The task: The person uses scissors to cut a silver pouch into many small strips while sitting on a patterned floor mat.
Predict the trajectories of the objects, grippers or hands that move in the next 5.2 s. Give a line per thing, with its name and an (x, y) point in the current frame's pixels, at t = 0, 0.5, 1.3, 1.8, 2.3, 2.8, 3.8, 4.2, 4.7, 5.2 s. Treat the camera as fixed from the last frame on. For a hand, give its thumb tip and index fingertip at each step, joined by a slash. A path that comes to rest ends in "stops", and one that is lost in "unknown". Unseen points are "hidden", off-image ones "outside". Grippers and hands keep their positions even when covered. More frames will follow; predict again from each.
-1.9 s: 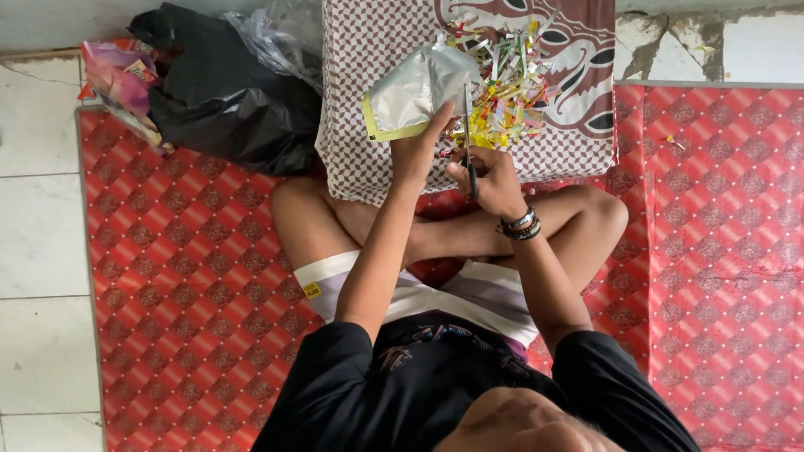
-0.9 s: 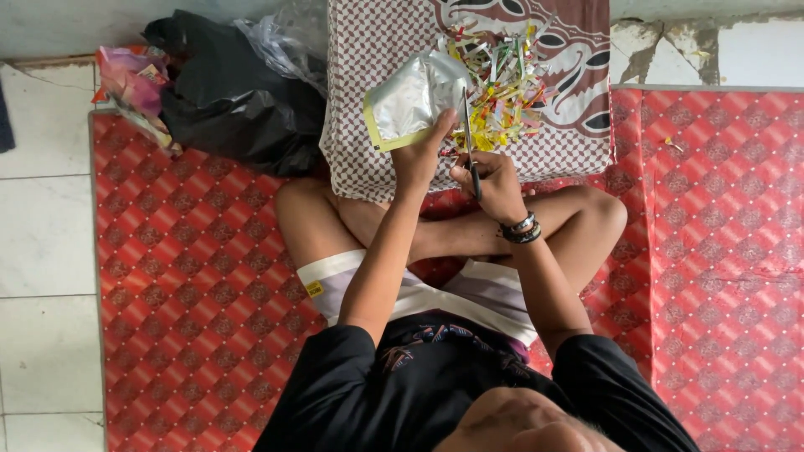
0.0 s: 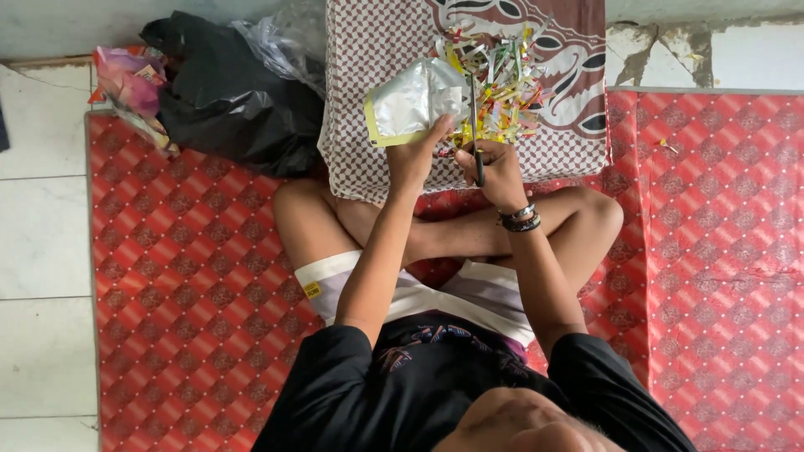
silver foil pouch with yellow edge: (412, 100) (384, 111) (385, 109) (386, 109) (389, 107) (382, 110) (387, 101) (402, 85) stops
black-handled scissors: (475, 134) (575, 120) (562, 120) (544, 109) (544, 109) (544, 109) (572, 162) (513, 198) (402, 231) (400, 192)
left hand: (446, 111)/(437, 117) (416, 111)/(401, 112) (423, 122)/(387, 106) (415, 124)/(388, 105) (424, 120)/(392, 108) (419, 117)/(388, 103) (416, 110)/(410, 107) (437, 103)/(433, 101) stops
right hand: (452, 152)/(457, 157) (550, 143)/(588, 128) (572, 142)/(581, 134) (535, 348)/(433, 317) (581, 240)/(571, 238) (537, 117)/(544, 125) (556, 164)/(586, 151) (495, 173)/(500, 157) (444, 183)/(442, 168) (443, 172)/(440, 163)

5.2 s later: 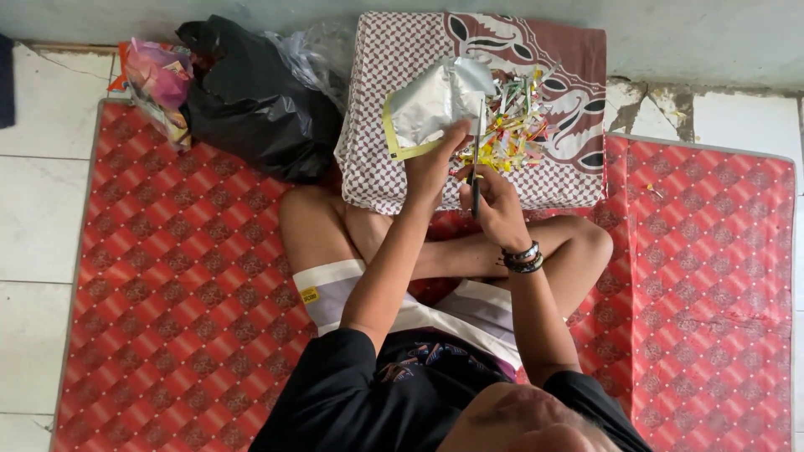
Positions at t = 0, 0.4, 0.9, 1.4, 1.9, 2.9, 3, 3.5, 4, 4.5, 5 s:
black-handled scissors: (476, 163) (475, 154) (472, 162) (472, 172) (479, 164) (486, 143) (487, 143) (492, 143) (506, 142) (514, 126) (521, 119)

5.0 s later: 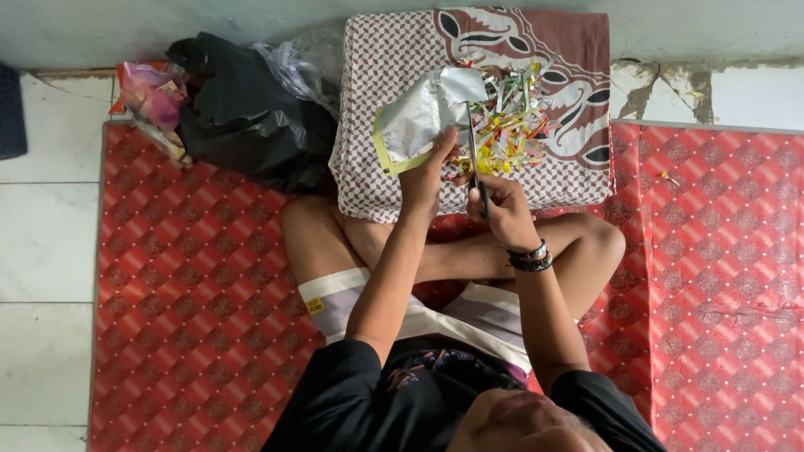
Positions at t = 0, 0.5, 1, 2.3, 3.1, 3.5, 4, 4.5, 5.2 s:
silver foil pouch with yellow edge: (423, 116) (405, 116) (359, 133) (408, 120) (407, 126) (407, 127) (409, 127) stops
black-handled scissors: (475, 164) (478, 163) (485, 172) (498, 205) (524, 163) (532, 183) (522, 171) (511, 173) (464, 182)
left hand: (457, 124)/(453, 132) (437, 124)/(433, 127) (388, 135)/(386, 138) (431, 126)/(423, 116) (426, 140)/(428, 130) (428, 134)/(432, 126) (420, 134)/(428, 130) (431, 137)/(433, 131) (437, 141)/(423, 133)
right hand: (463, 187)/(458, 199) (468, 187)/(459, 181) (477, 190)/(465, 194) (485, 224)/(488, 214) (529, 185)/(533, 173) (551, 195)/(536, 189) (540, 185)/(527, 182) (529, 190)/(516, 185) (445, 219)/(446, 202)

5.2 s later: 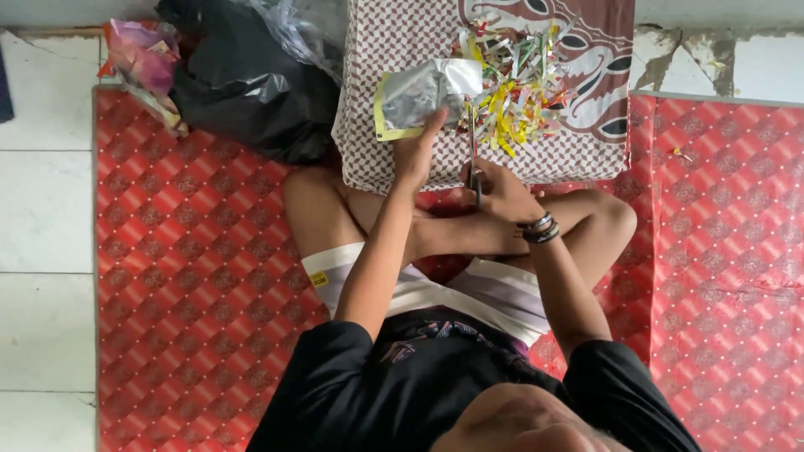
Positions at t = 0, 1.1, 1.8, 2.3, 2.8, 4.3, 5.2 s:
black-handled scissors: (474, 157) (453, 149) (451, 148) (449, 149) (448, 146) (456, 145) (454, 154)
left hand: (447, 112)/(432, 103) (442, 104)/(435, 109) (436, 100)/(428, 112) (434, 94)/(424, 97) (434, 96)/(421, 98) (438, 106)/(433, 114) (437, 97)/(427, 99)
right hand: (453, 195)/(454, 177) (431, 167)/(439, 169) (430, 172)/(439, 171) (430, 172)/(441, 172) (430, 172)/(441, 172) (439, 168)/(449, 164) (433, 179)/(444, 175)

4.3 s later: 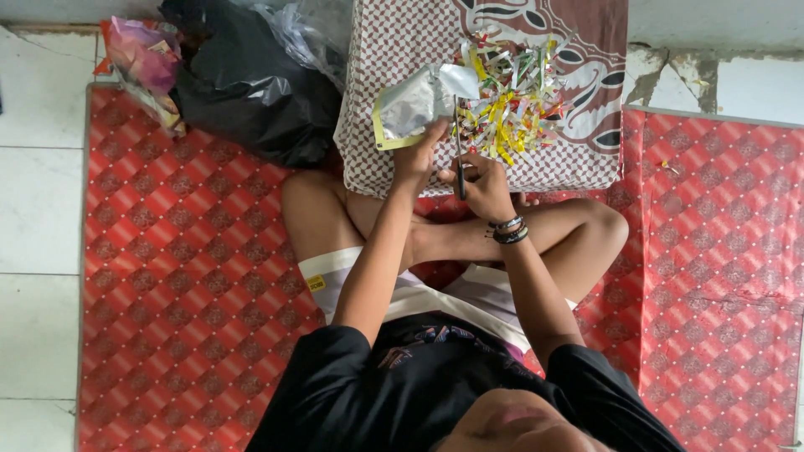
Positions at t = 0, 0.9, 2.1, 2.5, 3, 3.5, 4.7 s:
silver foil pouch with yellow edge: (418, 104) (415, 100) (427, 97) stops

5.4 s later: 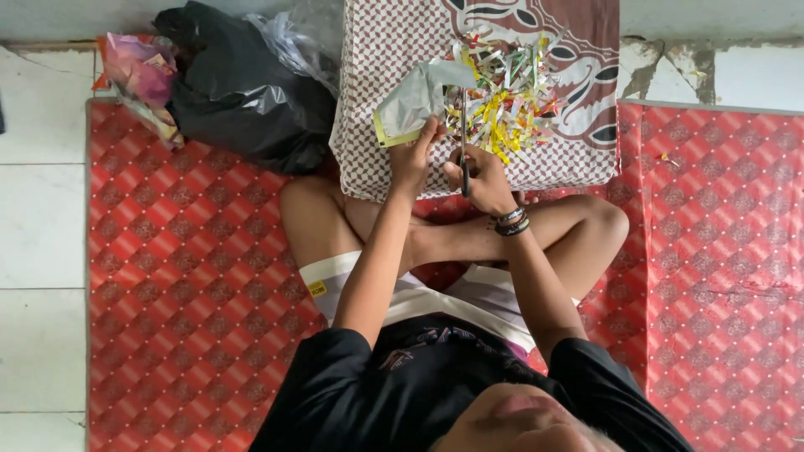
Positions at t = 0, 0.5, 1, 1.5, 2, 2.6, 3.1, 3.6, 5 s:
black-handled scissors: (464, 144) (464, 147) (449, 158) (455, 152) (452, 154) (449, 156) (449, 151) (451, 150) (457, 148)
left hand: (435, 115)/(434, 118) (434, 121)/(439, 142) (447, 121)/(428, 104) (451, 140)/(448, 111) (440, 122)/(428, 103) (441, 125)/(438, 121) (442, 123)/(435, 118) (440, 128)/(437, 120) (453, 130)/(443, 113)
right hand: (438, 164)/(445, 165) (439, 165)/(448, 164) (429, 181)/(441, 182) (432, 173)/(445, 173) (432, 176)/(445, 177) (430, 174)/(439, 174) (429, 173)/(439, 171) (433, 172)/(442, 169) (439, 171)/(447, 170)

